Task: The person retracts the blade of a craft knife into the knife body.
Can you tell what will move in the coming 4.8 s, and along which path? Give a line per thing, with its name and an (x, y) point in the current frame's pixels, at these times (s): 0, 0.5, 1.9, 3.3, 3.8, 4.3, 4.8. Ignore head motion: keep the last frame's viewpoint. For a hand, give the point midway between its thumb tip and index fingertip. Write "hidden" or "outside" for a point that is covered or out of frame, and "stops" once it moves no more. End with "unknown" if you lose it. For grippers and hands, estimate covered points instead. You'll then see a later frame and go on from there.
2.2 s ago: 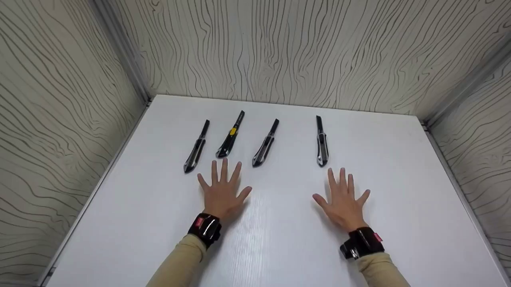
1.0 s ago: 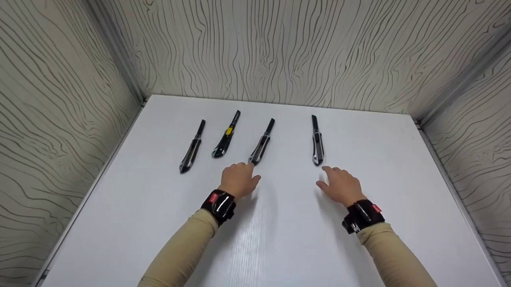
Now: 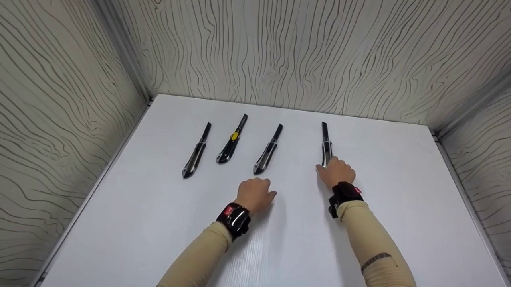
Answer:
silver and black craft knife: (327, 151) (327, 151) (301, 170) (300, 186) stops
left hand: (276, 199) (276, 199) (309, 194) (303, 206) (301, 217) stops
right hand: (330, 175) (332, 176) (311, 203) (305, 184) stops

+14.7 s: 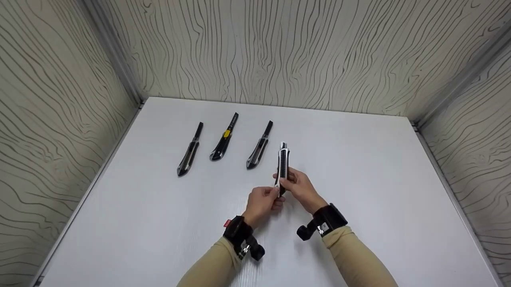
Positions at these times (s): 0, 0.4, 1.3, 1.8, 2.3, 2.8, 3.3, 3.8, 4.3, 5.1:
silver and black craft knife: (283, 167) (284, 169) (300, 171) (319, 169) (333, 173) (338, 176) stops
left hand: (287, 197) (287, 199) (303, 200) (320, 201) (327, 203) (320, 203) (308, 199) (282, 178) (260, 162) (261, 167)
right hand: (285, 181) (286, 184) (305, 185) (323, 184) (338, 186) (344, 187) (346, 187) (335, 174) (291, 170) (285, 175)

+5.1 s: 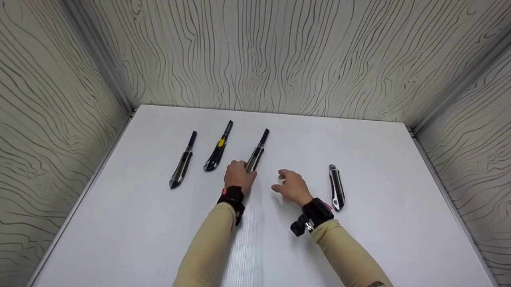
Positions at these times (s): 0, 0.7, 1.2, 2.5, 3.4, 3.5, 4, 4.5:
silver and black craft knife: (256, 156) (259, 158) (271, 170) (275, 182) (278, 183) stops
left hand: (257, 177) (260, 178) (271, 191) (272, 202) (283, 210) stops
right hand: (281, 186) (284, 183) (284, 176) (283, 180) stops

